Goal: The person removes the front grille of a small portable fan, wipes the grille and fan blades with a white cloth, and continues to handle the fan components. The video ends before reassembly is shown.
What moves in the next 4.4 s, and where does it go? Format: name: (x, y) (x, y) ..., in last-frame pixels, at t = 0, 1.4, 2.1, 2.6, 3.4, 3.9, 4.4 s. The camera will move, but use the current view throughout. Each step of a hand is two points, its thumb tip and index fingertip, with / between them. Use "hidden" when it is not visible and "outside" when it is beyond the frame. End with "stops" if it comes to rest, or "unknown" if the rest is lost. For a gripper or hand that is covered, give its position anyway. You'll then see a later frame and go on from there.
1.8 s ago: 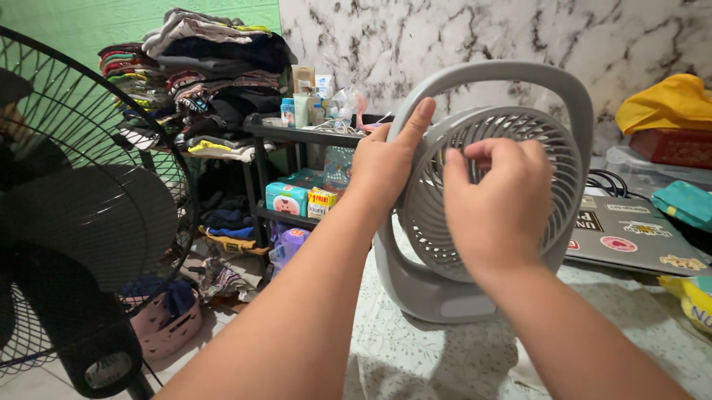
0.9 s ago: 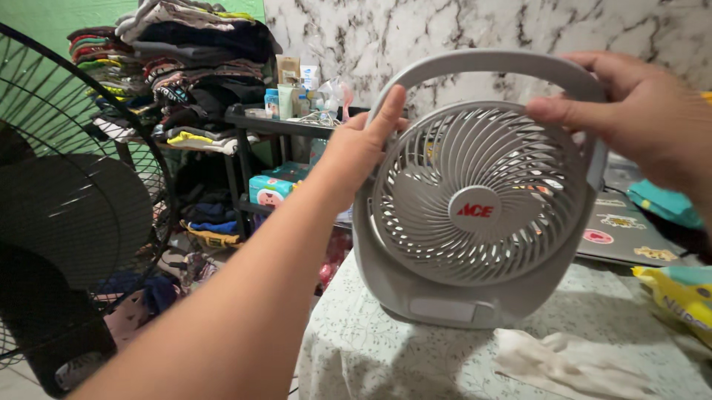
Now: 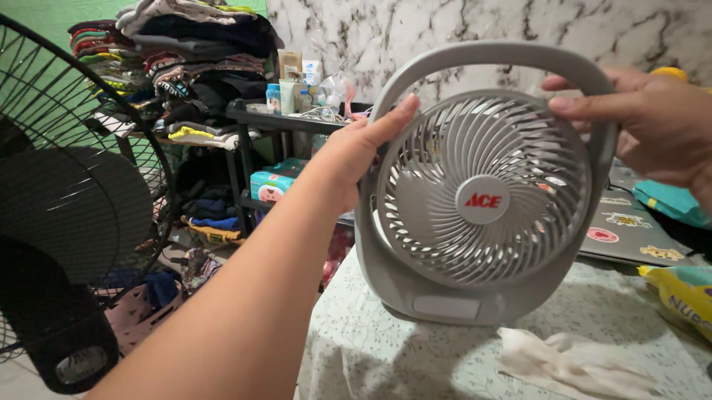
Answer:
left hand: (411, 102)/(414, 124) (419, 121)/(415, 131) (411, 108)/(415, 125) (416, 108)/(417, 135) (405, 116)/(424, 130) (410, 121)/(416, 152) (454, 85)/(452, 124)
right hand: (553, 104)/(539, 89) (537, 131)/(567, 107) (461, 206)/(506, 178) (445, 198)/(505, 154) (408, 180)/(459, 109) (420, 197)/(448, 134) (455, 207)/(512, 130)

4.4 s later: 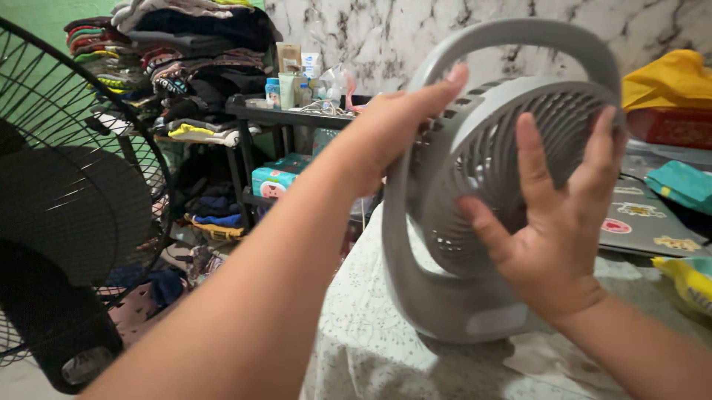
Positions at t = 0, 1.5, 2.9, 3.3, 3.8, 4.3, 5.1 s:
small gray portable fan: (501, 187) (473, 191) (493, 192) (504, 202) (485, 197) (484, 192) (486, 190)
white cloth: (558, 364) (558, 364) (558, 364) (541, 371) (621, 331) (675, 199) (611, 72)
left hand: (460, 75)/(458, 117) (428, 94)/(450, 92) (442, 101)/(468, 86) (459, 95)/(473, 100) (440, 79)/(433, 87) (447, 64)/(432, 101) (454, 53)/(440, 104)
right hand: (462, 205)/(522, 122) (431, 179)/(472, 101) (555, 229)/(567, 210) (509, 361)/(530, 348) (562, 265)/(560, 250) (506, 222)/(494, 180) (606, 98)/(594, 81)

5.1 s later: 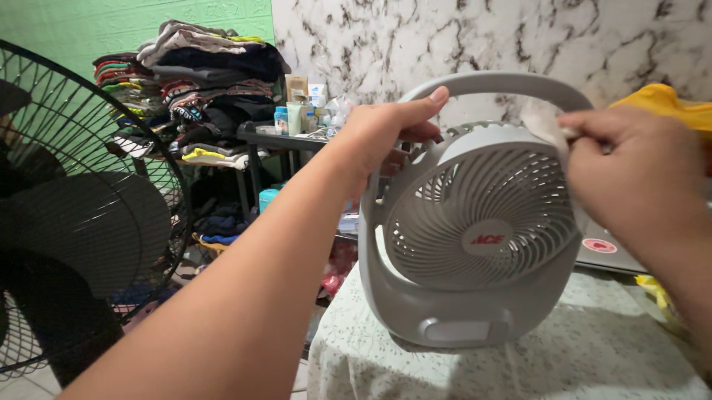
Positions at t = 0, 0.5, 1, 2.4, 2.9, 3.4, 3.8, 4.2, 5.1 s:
white cloth: (547, 129) (476, 125) (558, 135) (568, 247) (573, 299) (627, 329) (637, 334) (612, 336) (596, 338)
left hand: (442, 97)/(433, 137) (447, 90)/(430, 134) (439, 86)/(434, 142) (449, 139)/(420, 133) (417, 147)/(410, 154) (402, 156)/(386, 172) (401, 162)/(398, 172) (390, 170)/(396, 192) (399, 179)/(404, 182)
right hand: (575, 133)/(564, 118) (412, 190)/(415, 186) (571, 129)/(569, 132) (572, 231)/(579, 209) (575, 283)/(585, 258) (608, 229)/(607, 227) (576, 222)/(592, 230) (570, 258)/(569, 265) (589, 248)/(563, 265)

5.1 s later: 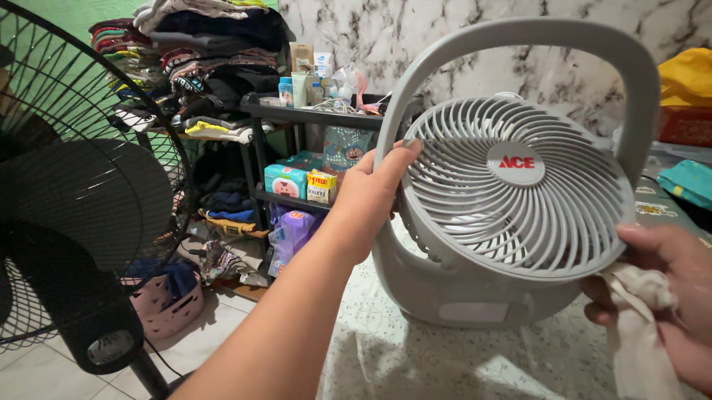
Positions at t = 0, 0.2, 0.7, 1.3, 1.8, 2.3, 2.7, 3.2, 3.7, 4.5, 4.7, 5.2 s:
white cloth: (640, 328) (637, 328) (626, 329) (638, 327) (646, 326) (644, 321) (641, 324) (633, 329) (619, 341) (639, 325) (641, 330) (645, 323)
left hand: (414, 147)/(418, 152) (411, 153)/(415, 160) (419, 165)/(427, 164) (420, 153)/(420, 169) (422, 148)/(414, 153) (429, 153)/(422, 156) (424, 158)/(421, 160) (413, 107)/(431, 155) (402, 88)/(432, 141) (418, 90)/(428, 136) (434, 94)/(430, 121) (442, 95)/(410, 113)
right hand: (621, 227)/(589, 246) (619, 229)/(597, 250) (612, 219)/(585, 243) (614, 230)/(594, 250) (612, 237)/(598, 251) (618, 220)/(593, 242) (611, 215)/(589, 242) (613, 229)/(597, 250) (575, 244)/(568, 255) (598, 233)/(580, 250) (606, 232)/(588, 249) (615, 225)/(603, 257)

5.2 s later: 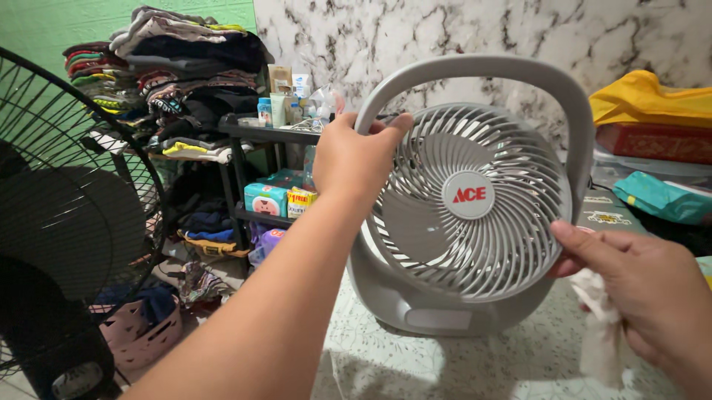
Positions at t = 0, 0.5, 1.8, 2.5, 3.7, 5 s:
white cloth: (599, 324) (583, 326) (533, 228) (500, 233) (478, 230) (527, 273)
left hand: (407, 123)/(380, 138) (381, 93)/(401, 141) (414, 171)/(396, 138) (355, 128)/(379, 156) (407, 126)/(407, 138) (412, 127)/(409, 143)
right hand: (567, 235)/(560, 265) (553, 245)/(543, 263) (480, 220)/(505, 196) (444, 244)/(480, 214) (431, 215)/(454, 184) (421, 188)/(429, 193)

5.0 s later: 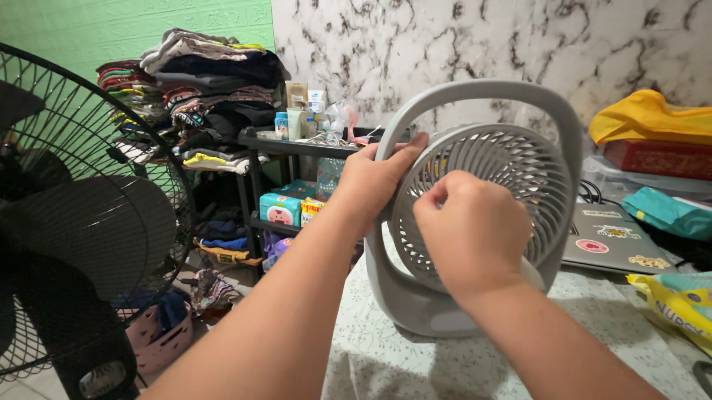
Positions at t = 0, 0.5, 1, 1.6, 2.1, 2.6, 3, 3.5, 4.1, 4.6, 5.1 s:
white cloth: (531, 274) (525, 257) (536, 255) (636, 346) stops
left hand: (423, 139)/(419, 154) (422, 140)/(418, 152) (411, 140)/(412, 154) (462, 222)/(434, 202) (451, 236)/(418, 214) (426, 217)/(409, 207) (430, 210)/(420, 214) (427, 204)/(418, 216) (417, 164)/(367, 151) (414, 173)/(371, 160) (411, 182)/(361, 160)
right hand: (431, 196)/(438, 201) (422, 195)/(436, 203) (495, 238)/(515, 227) (600, 328)/(633, 290) (623, 141)/(588, 156) (605, 139)/(559, 156) (597, 147)/(559, 167) (596, 150)/(560, 165) (564, 146)/(541, 156) stops

